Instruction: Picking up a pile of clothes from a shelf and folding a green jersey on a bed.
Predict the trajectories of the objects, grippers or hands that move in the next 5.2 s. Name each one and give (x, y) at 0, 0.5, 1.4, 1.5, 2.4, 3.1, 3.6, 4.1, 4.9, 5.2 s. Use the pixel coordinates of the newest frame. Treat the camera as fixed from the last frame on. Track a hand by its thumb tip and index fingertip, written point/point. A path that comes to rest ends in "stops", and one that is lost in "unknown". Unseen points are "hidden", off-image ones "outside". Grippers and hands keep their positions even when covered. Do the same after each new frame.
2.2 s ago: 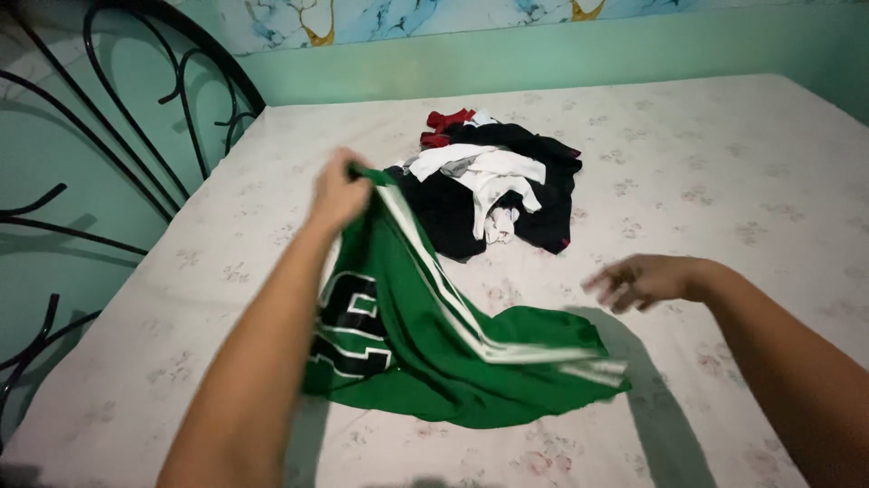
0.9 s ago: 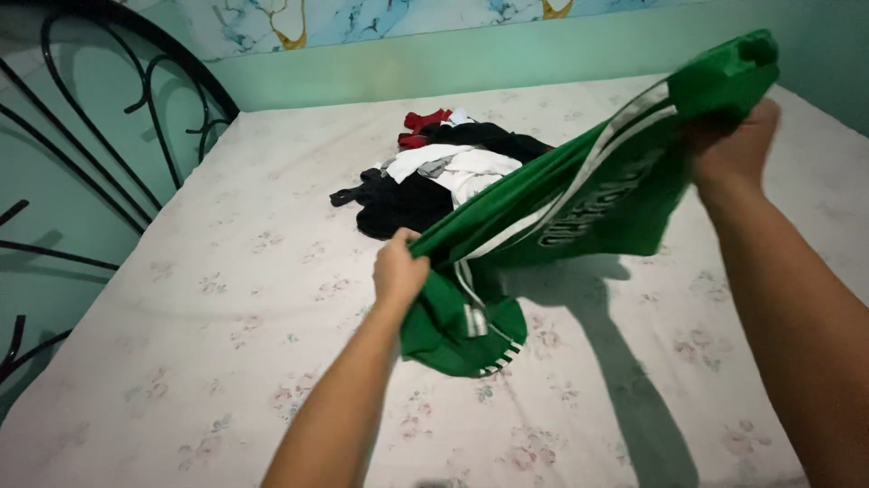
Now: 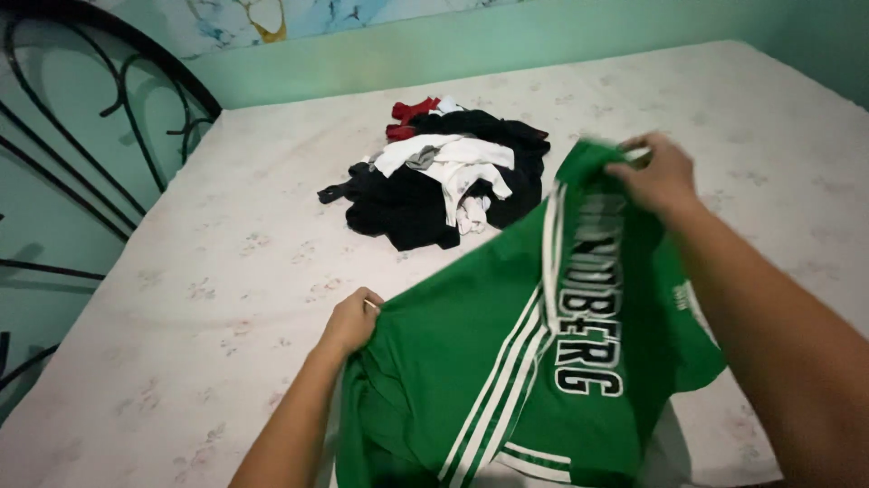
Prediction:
green basketball jersey: (530, 346) (513, 361) (478, 347) (477, 347) (447, 311) (441, 310) (442, 312) (443, 312) (447, 335) (446, 340)
left hand: (381, 311)/(379, 304) (442, 447)/(433, 453) (318, 309)/(280, 290) (327, 326)/(285, 334) (293, 294)/(267, 278) (288, 410)/(277, 426) (262, 391)/(256, 401) (265, 395)/(261, 403) (268, 446)/(244, 440) (323, 396)/(317, 377)
right hand: (614, 172)/(630, 151) (556, 315)/(571, 288) (591, 303)/(599, 281) (611, 301)/(632, 287) (593, 260)/(616, 227) (599, 318)/(612, 338) (640, 311)/(654, 305) (583, 311)/(608, 320) (611, 370)/(647, 385) (627, 332)/(650, 354)

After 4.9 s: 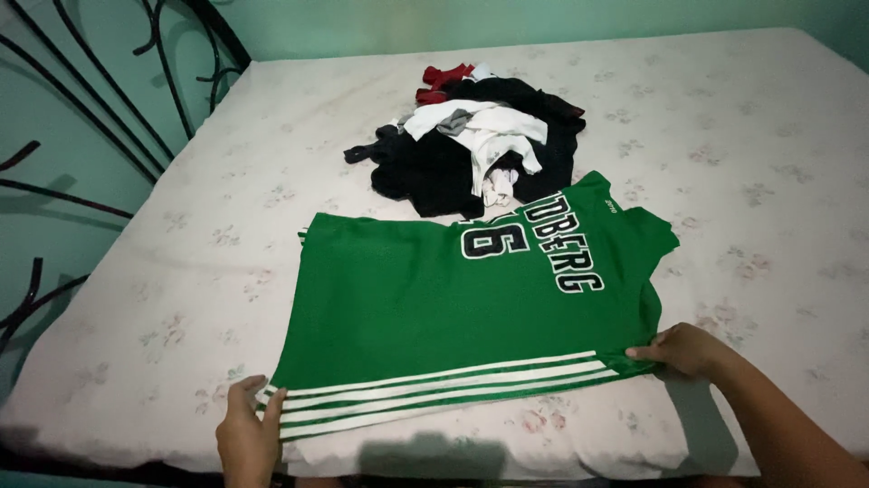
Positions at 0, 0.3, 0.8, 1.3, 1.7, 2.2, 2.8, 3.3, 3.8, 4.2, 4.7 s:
green basketball jersey: (464, 301) (464, 306) (463, 300) (475, 295) (483, 295) (491, 296) (492, 301) (489, 300) (498, 310) (497, 310) (505, 303)
left hand: (280, 390)/(257, 382) (337, 347)/(333, 329) (606, 306)/(609, 268) (627, 314)/(618, 268) (642, 327)/(641, 291) (674, 365)/(647, 314) (671, 367)/(663, 328) (664, 363)/(669, 337) (691, 395)/(690, 388) (498, 312)/(508, 289) (319, 323)/(306, 330)
right hand: (628, 353)/(664, 371) (651, 317)/(672, 341) (684, 263)/(671, 265) (718, 212)/(674, 219) (729, 220)/(704, 236) (715, 254)/(711, 275) (728, 264)/(732, 283) (721, 272)/(724, 289) (741, 275)/(747, 293) (708, 277)/(739, 328) (647, 299)/(671, 317)

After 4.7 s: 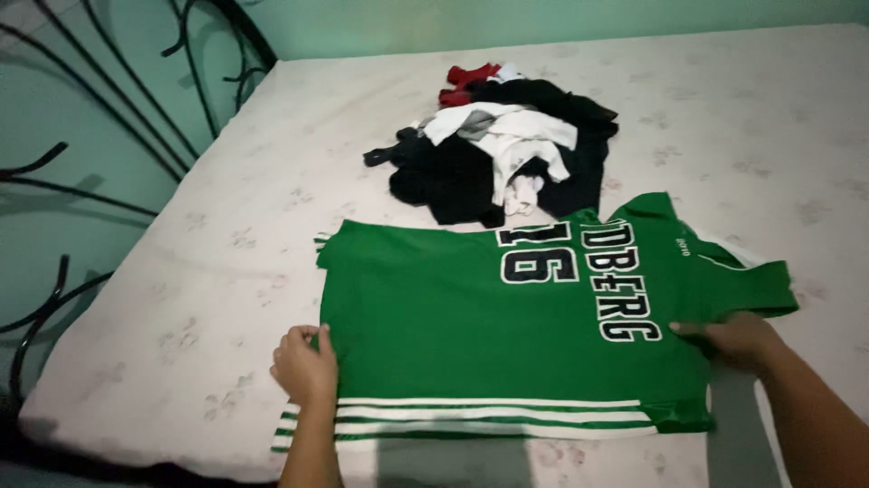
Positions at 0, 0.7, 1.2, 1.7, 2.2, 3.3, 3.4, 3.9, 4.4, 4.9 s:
green basketball jersey: (516, 319) (517, 314) (512, 350) (510, 348) (513, 342) (515, 317) (515, 318) (517, 310) (517, 304) (522, 291)
left hand: (323, 331)/(311, 337) (353, 374)/(320, 390) (314, 413)/(277, 432) (306, 311)/(296, 321) (322, 249)/(311, 271) (339, 217)/(324, 209) (342, 228)/(325, 221) (339, 209)/(332, 212) (340, 195)/(334, 196) (467, 272)/(451, 245)
right hand: (672, 320)/(699, 341) (656, 374)/(678, 363) (702, 444)/(708, 440) (688, 274)/(697, 276) (603, 231)/(607, 223) (606, 198)/(629, 179) (605, 207)/(625, 188) (612, 202)/(620, 209) (620, 191)/(618, 201) (470, 274)/(484, 234)

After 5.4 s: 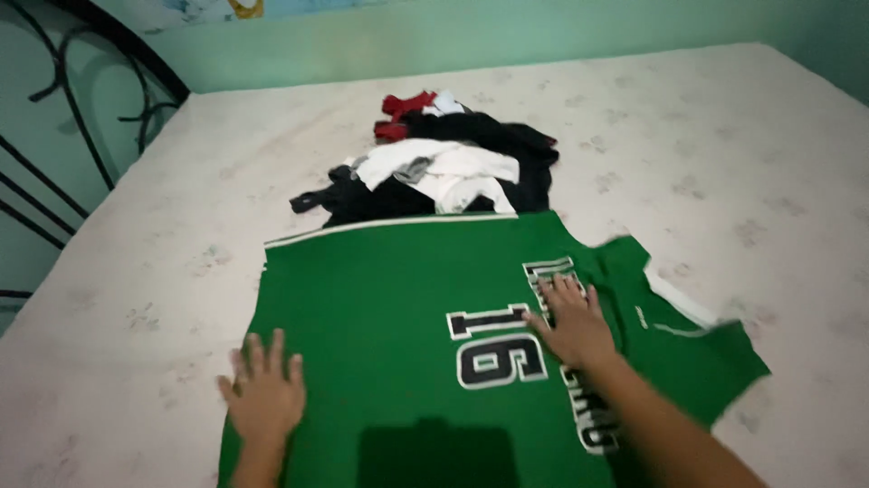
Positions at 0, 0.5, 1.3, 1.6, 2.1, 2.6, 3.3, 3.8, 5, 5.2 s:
left hand: (301, 356)/(277, 327) (530, 332)/(508, 292) (618, 302)/(591, 265) (616, 304)/(583, 265) (620, 305)/(585, 268) (621, 307)/(596, 272) (626, 311)/(599, 276) (673, 289)/(672, 264) (365, 262)/(365, 257) (316, 257)/(303, 240)
right hand: (528, 312)/(544, 277) (667, 270)/(658, 271) (625, 242)/(618, 263) (659, 230)/(621, 273) (735, 213)/(690, 235) (692, 254)/(689, 263) (720, 274)/(715, 282) (720, 342)/(738, 346) (567, 278)/(565, 270) (555, 261)/(559, 243)

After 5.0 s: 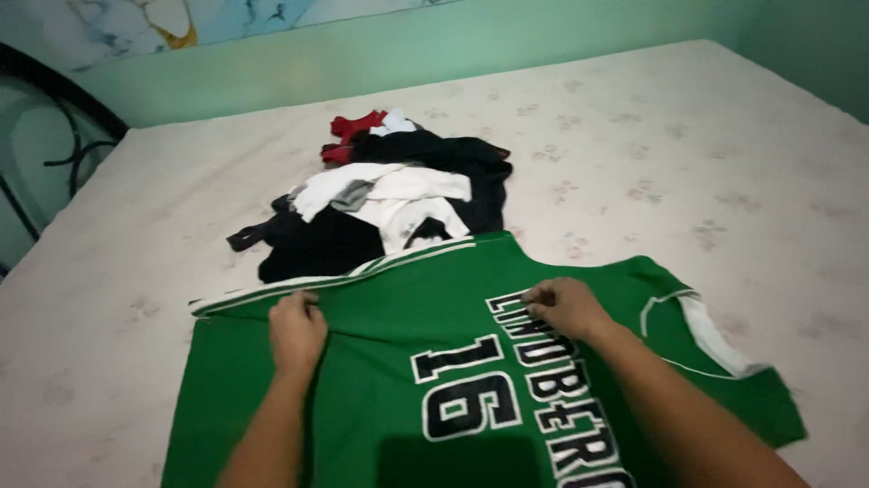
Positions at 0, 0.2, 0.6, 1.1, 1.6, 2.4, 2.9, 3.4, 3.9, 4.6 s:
green basketball jersey: (448, 393) (449, 393) (448, 391) (442, 385) (430, 377) (428, 394) (430, 417) (427, 421) (423, 432) (432, 412)
left hand: (313, 307)/(313, 301) (259, 306)/(243, 288) (242, 280)/(233, 276) (252, 291)/(221, 274) (412, 353)/(400, 319) (345, 416)/(333, 375) (256, 478)/(214, 449) outside outside outside
right hand: (531, 307)/(529, 298) (518, 288)/(521, 268) (500, 248)/(506, 230) (499, 244)/(505, 221) (415, 334)/(433, 292) (452, 402)/(460, 348) (546, 405)/(590, 353) (625, 401)/(658, 363) outside/(623, 456) outside/(599, 479)

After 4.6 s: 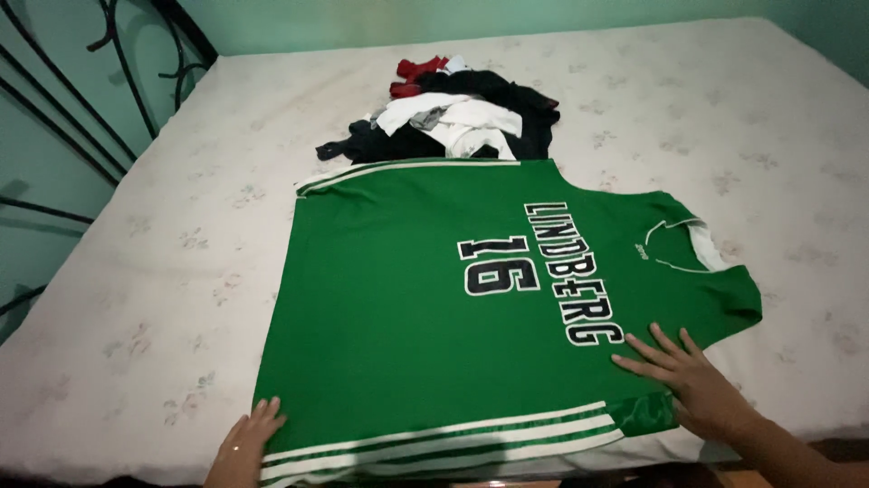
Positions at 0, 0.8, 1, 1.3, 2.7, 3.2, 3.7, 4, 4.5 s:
green basketball jersey: (475, 296) (493, 255) (491, 255) (490, 255) (498, 285) (498, 285) (501, 287) (503, 291) (506, 301)
left hand: (285, 455)/(284, 410) (291, 276)/(284, 301) (291, 279)/(284, 307) (295, 293)/(281, 318) (296, 332)/(288, 329) (415, 327)/(398, 291) (298, 324)/(270, 300) (281, 284)/(275, 273) (312, 235)/(299, 247)
right hand: (655, 396)/(607, 352) (616, 249)/(643, 274) (623, 255)/(653, 293) (647, 274)/(657, 286) (620, 265)/(637, 262) (480, 323)/(484, 277) (577, 278)/(599, 247) (580, 251)/(594, 226) (525, 229)/(545, 200)

